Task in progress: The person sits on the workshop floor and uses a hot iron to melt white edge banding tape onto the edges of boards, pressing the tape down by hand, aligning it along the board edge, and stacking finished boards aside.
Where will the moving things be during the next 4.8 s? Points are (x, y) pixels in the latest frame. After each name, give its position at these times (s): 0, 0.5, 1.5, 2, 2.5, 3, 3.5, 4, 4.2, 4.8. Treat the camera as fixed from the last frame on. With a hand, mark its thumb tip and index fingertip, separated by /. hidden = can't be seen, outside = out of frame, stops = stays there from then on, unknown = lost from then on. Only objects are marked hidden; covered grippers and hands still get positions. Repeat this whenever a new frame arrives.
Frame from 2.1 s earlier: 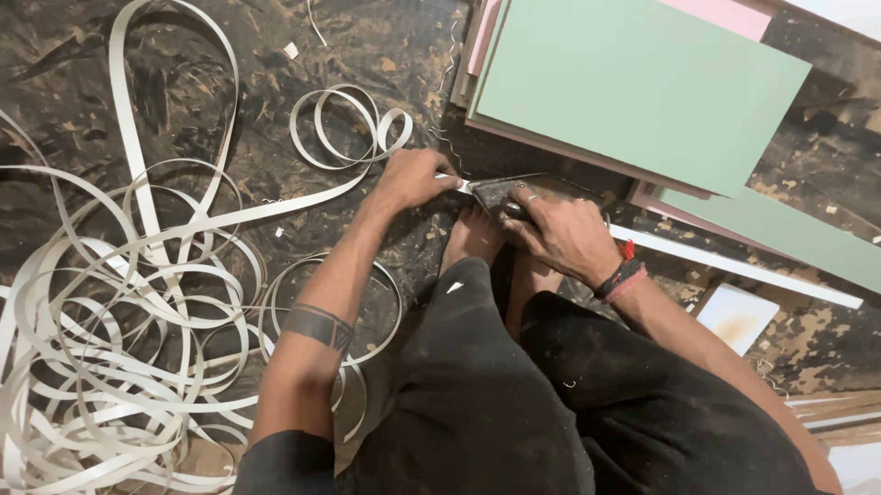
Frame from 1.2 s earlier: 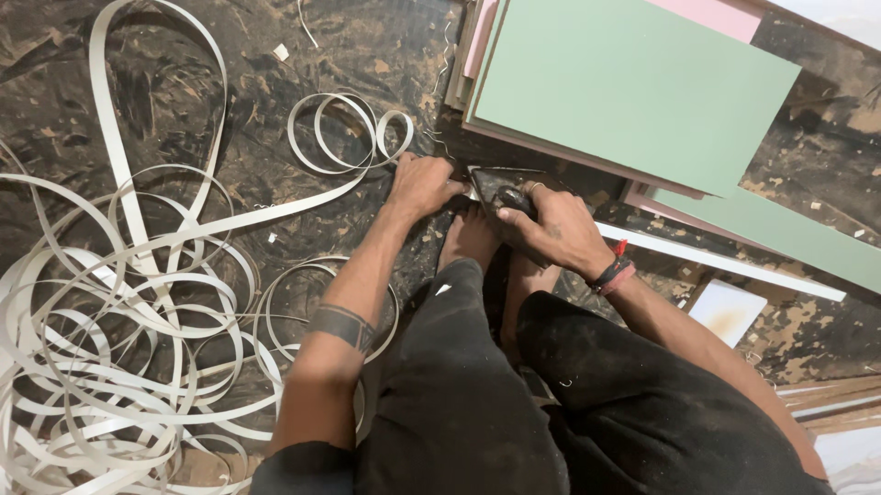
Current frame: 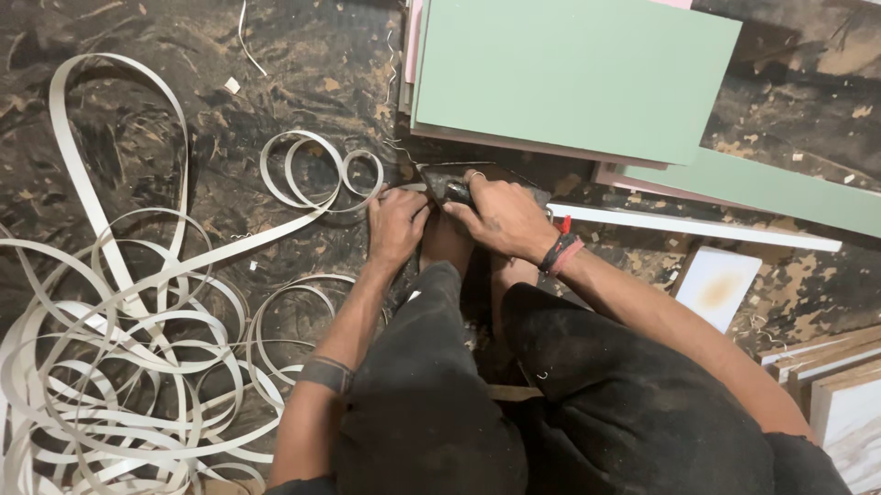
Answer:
old dark metal iron: (475, 193) (476, 191) (477, 192) (485, 195) (615, 235) (691, 300) (713, 308) stops
long narrow white marble-patterned board: (633, 220) (636, 220) (636, 220) (636, 221) (641, 223) (633, 221) (644, 222) (641, 221) (645, 222) (653, 221)
left hand: (429, 209)/(428, 203) (427, 207)/(428, 197) (427, 205)/(425, 202) (431, 200)/(430, 193) (422, 200)/(422, 188) (405, 202)/(400, 194) (420, 207)/(417, 202) (438, 224)/(417, 186) (516, 204)/(517, 179) (473, 170)/(463, 162)
right hand: (450, 207)/(474, 190) (449, 204)/(471, 190) (449, 205)/(473, 192) (470, 210)/(493, 190) (610, 236)/(626, 218) (685, 300)/(701, 285) (547, 197)/(550, 187) (516, 182)/(527, 196) (538, 188)/(543, 184) (526, 187)/(530, 188)

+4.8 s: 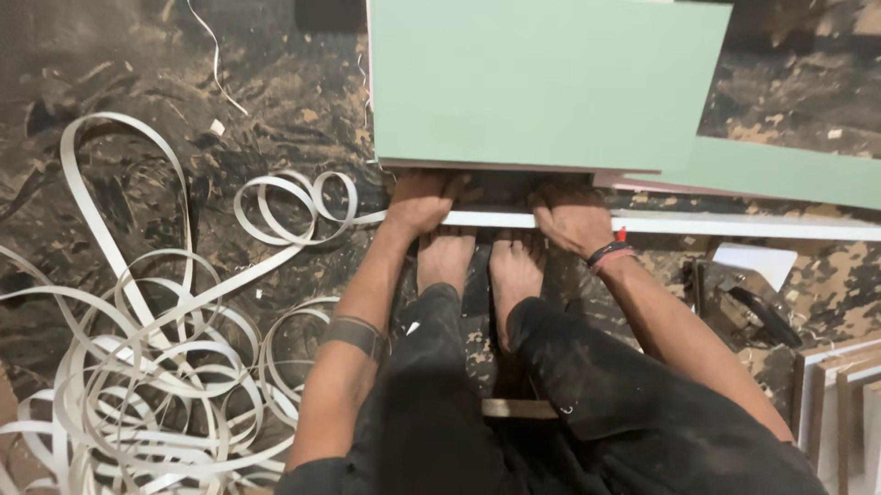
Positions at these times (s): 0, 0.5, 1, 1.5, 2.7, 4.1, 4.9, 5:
old dark metal iron: (739, 305) (739, 305) (739, 305) (739, 305) (739, 305) (701, 290) hidden hidden
long narrow white marble-patterned board: (658, 224) (657, 224) (658, 224) (650, 222) (605, 237) hidden outside outside
long white edge banding tape: (358, 220) (350, 216) (360, 213) (352, 214) (364, 283) hidden hidden hidden
left hand: (471, 177)/(462, 168) (454, 176)/(445, 163) (530, 240)/(537, 198) (458, 227)/(462, 195) (437, 273)/(411, 203) unknown
right hand: (525, 192)/(532, 191) (555, 172)/(563, 174) (592, 172)/(598, 168) (499, 182)/(500, 169) (655, 230)/(660, 198) (705, 254)/(717, 232) unknown

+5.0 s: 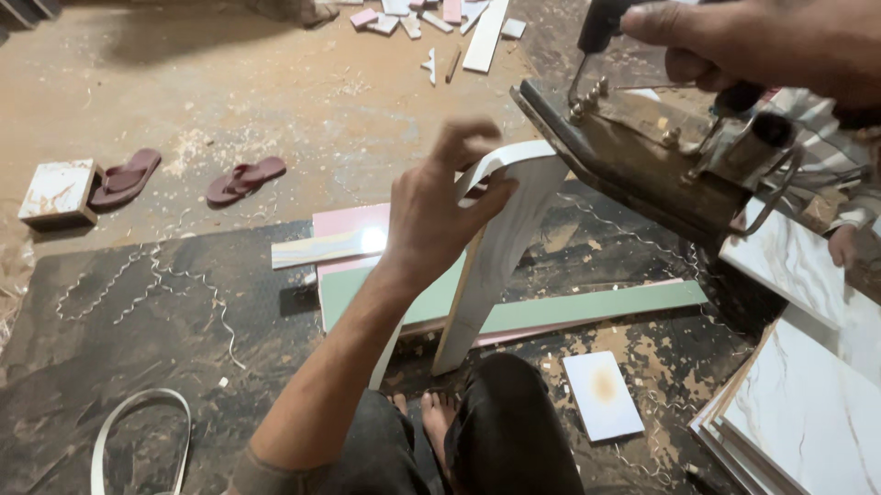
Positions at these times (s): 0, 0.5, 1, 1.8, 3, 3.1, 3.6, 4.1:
old dark metal iron: (661, 144) (609, 146) (634, 141) (636, 134) (635, 147) stops
long white edge banding tape: (478, 169) (473, 174) (482, 170) (474, 217) (481, 226) stops
left hand: (512, 184)/(490, 133) (521, 174)/(458, 119) (472, 142)/(487, 182) (511, 179)/(502, 198) (520, 197)/(509, 171) (522, 198)/(510, 171) stops
right hand: (639, 35)/(673, 82) (623, 61)/(575, 27) (679, 51)/(656, 31) (677, 70)/(637, 38) (665, 75)/(629, 46) (664, 76)/(631, 47) (664, 81)/(636, 55) (664, 88)/(643, 62)

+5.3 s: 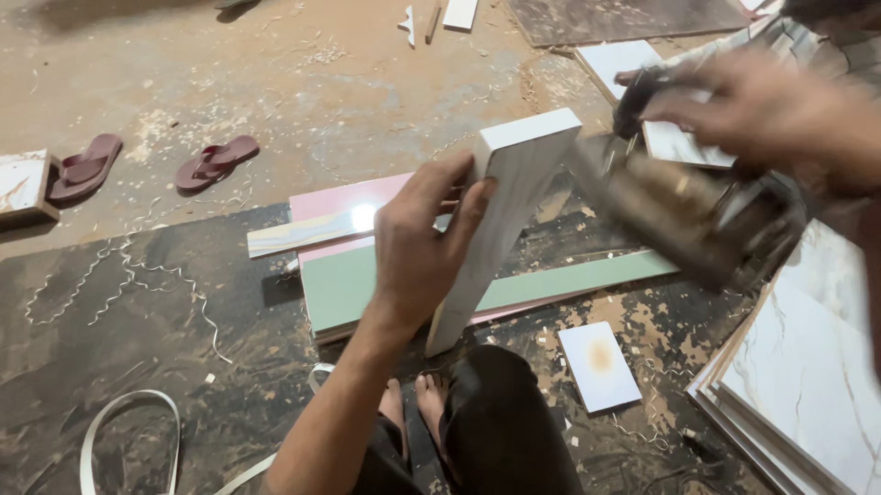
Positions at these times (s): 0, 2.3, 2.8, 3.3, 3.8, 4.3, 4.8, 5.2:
old dark metal iron: (681, 193) (597, 368) stops
long narrow white marble-patterned board: (493, 227) (533, 235) (526, 228) (517, 228) (480, 228) (443, 246) (441, 365) (423, 393)
long white edge banding tape: (461, 186) (495, 214) (485, 210) (470, 209) (404, 331) (372, 278) (277, 416) (183, 475)
left hand: (484, 187)/(473, 157) (531, 195)/(520, 168) (525, 191)/(511, 159) (510, 187)/(498, 156) (472, 263)/(461, 222) (379, 301)/(370, 270) (264, 417)/(260, 416) outside

